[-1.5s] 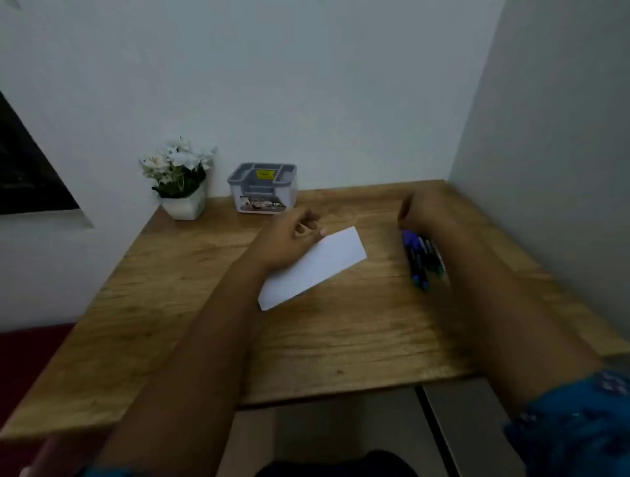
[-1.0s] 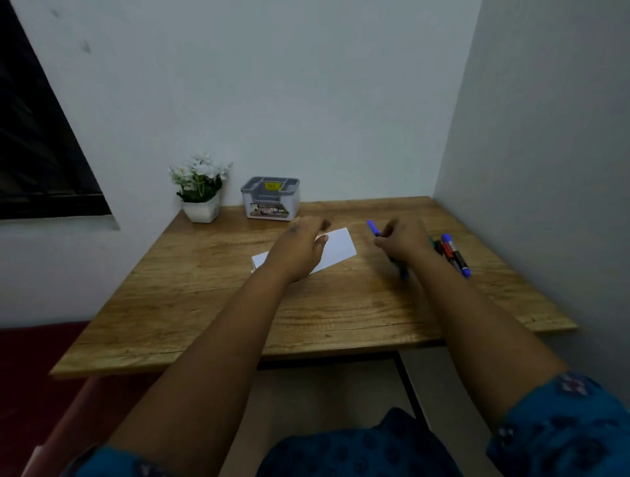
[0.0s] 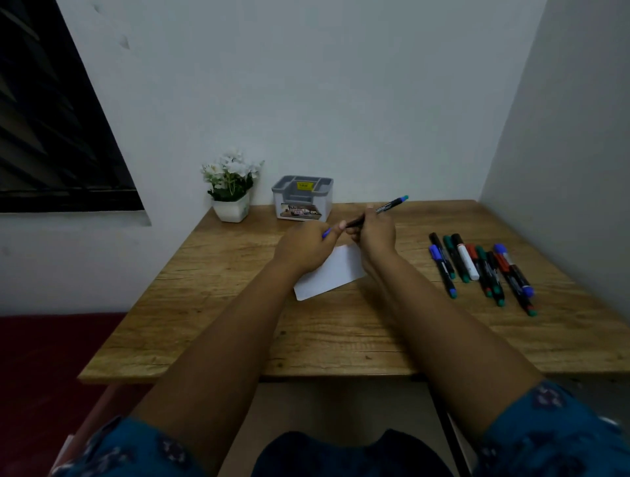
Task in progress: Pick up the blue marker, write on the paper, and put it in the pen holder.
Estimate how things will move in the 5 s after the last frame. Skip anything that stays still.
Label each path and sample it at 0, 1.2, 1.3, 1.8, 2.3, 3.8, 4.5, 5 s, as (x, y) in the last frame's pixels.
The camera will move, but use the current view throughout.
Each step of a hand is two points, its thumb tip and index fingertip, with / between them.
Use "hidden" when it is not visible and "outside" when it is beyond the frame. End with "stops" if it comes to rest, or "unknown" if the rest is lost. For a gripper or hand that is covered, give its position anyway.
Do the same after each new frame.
blue-capped marker: (374, 212) (343, 246) (341, 248) (342, 246) (343, 247) (348, 235) (347, 239) (343, 217)
left hand: (344, 222)/(320, 245) (305, 282)/(302, 265) (304, 283)/(304, 267) (303, 282)/(304, 266) (303, 282)/(304, 265) (305, 282)/(306, 269) (313, 284)/(309, 269) (313, 284)/(319, 269)
right hand: (370, 205)/(356, 220) (321, 271)/(318, 270) (317, 274)/(316, 273) (321, 271)/(320, 272) (321, 273)/(321, 272) (321, 254)/(326, 257) (327, 264)/(322, 264) (320, 222)/(324, 230)

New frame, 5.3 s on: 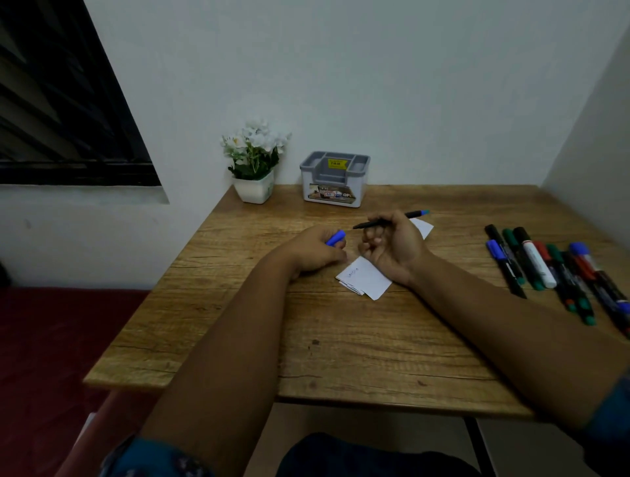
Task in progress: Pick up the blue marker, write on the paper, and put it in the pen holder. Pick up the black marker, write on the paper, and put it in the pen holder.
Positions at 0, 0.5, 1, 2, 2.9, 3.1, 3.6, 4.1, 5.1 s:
blue-capped marker: (390, 219) (369, 226) (373, 201) (309, 160) stops
blue-capped marker: (506, 269) (506, 269) (506, 269) (506, 269) (506, 269) (506, 269) (506, 269) (471, 249) (406, 234)
left hand: (347, 258)/(334, 252) (349, 250)/(345, 255) (359, 215)/(357, 220) (330, 170)/(294, 155) (327, 193)/(296, 185) (355, 210)/(345, 205) (380, 217)/(380, 218) (374, 217)/(373, 217) (394, 231)/(384, 240)
right hand: (375, 215)/(370, 220) (343, 228)/(342, 235) (370, 203)/(351, 214) (355, 216)/(359, 218) (366, 216)/(368, 218) (381, 213)/(382, 220) (506, 257)/(516, 252) (483, 252)/(484, 253) (406, 233)/(390, 223)

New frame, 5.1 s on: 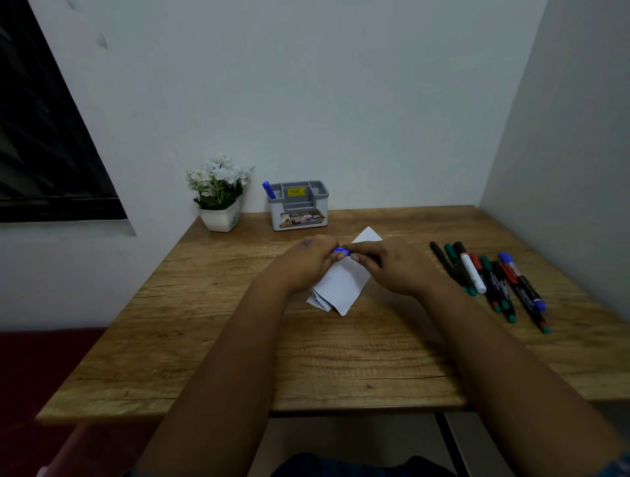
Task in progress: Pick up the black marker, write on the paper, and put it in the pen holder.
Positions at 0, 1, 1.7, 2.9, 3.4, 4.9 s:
blue-capped marker: (352, 252) (357, 249) (350, 250) (354, 246) (355, 246) (366, 230)
left hand: (345, 250)/(337, 259) (318, 296)/(320, 266) (317, 296)/(322, 265) (317, 296)/(320, 266) (317, 296)/(322, 269) (327, 279)/(327, 265)
right hand: (355, 251)/(342, 244) (333, 271)/(326, 269) (326, 273)/(324, 274) (330, 269)/(327, 271) (329, 268)/(327, 269) (342, 229)/(344, 237)

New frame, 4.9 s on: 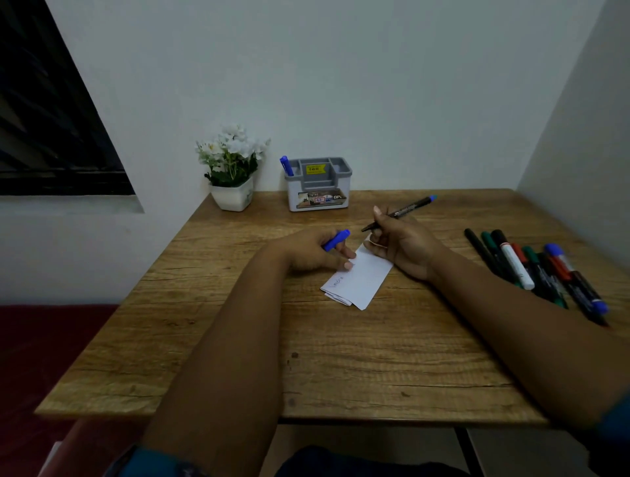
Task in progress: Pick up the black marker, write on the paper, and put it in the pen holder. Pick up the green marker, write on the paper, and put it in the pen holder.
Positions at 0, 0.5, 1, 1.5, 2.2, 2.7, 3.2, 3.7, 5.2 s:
blue-capped marker: (400, 213) (392, 216) (383, 219) (384, 217) (321, 133) (341, 151) stops
black marker: (483, 253) (483, 253) (483, 253) (483, 253) (483, 253) (483, 253) (483, 253) (483, 253) (375, 234)
left hand: (352, 267)/(351, 252) (355, 259)/(348, 251) (358, 226)/(348, 230) (360, 226)/(352, 227) (308, 118)/(305, 124) (333, 153)/(322, 134) (337, 200)/(330, 179) (345, 199)/(343, 183) (363, 231)/(360, 243)
right hand: (371, 211)/(372, 221) (378, 212)/(372, 220) (364, 220)/(358, 229) (364, 219)/(361, 227) (356, 214)/(368, 233) (359, 219)/(367, 224) (373, 222)/(379, 216) (374, 225)/(375, 223) (381, 241)/(375, 234)

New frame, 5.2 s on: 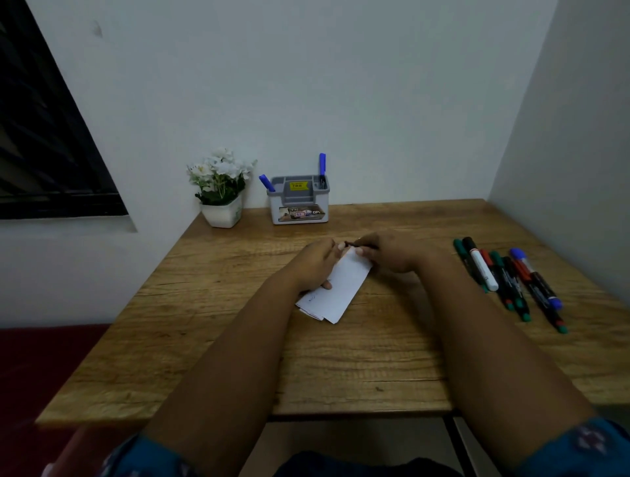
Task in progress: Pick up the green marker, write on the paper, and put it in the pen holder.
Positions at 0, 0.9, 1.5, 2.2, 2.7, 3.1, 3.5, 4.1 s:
black marker: (354, 245) (368, 247) (365, 243) (365, 244) (366, 243) stops
left hand: (343, 243)/(341, 254) (327, 287)/(324, 265) (323, 289)/(325, 267) (323, 289)/(330, 268) (326, 288)/(329, 266) (325, 289)/(330, 269) (327, 288)/(337, 264) (326, 289)/(337, 268)
right hand: (360, 252)/(356, 245) (344, 266)/(339, 265) (339, 266)/(336, 268) (340, 267)/(337, 269) (340, 265)/(340, 268) (342, 265)/(341, 268) (343, 264)/(341, 266) (345, 261)/(344, 264)

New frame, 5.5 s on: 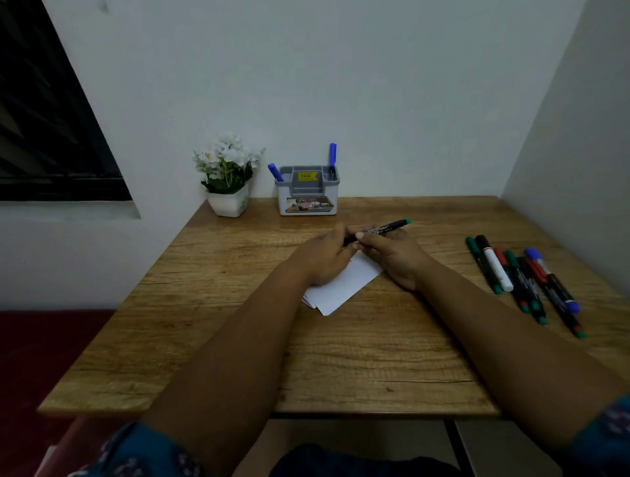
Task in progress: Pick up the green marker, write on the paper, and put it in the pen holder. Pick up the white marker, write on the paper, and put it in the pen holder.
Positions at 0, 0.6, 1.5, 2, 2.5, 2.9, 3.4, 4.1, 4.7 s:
black marker: (378, 231) (369, 226) (295, 144) (300, 140) (299, 143) (294, 159) stops
left hand: (359, 242)/(349, 238) (351, 228)/(353, 227) (287, 147)/(277, 142) (275, 119)/(286, 115) (298, 144)/(292, 137) (289, 178)/(289, 175) (364, 259)/(367, 257) (363, 229)/(367, 208) (368, 234)/(370, 241)
right hand: (357, 236)/(349, 236) (363, 222)/(358, 234) (354, 216)/(366, 237) (354, 219)/(365, 236) (353, 219)/(366, 237) (353, 225)/(366, 239) (427, 218)/(422, 218) (369, 235)/(359, 226) (361, 234)/(367, 233)

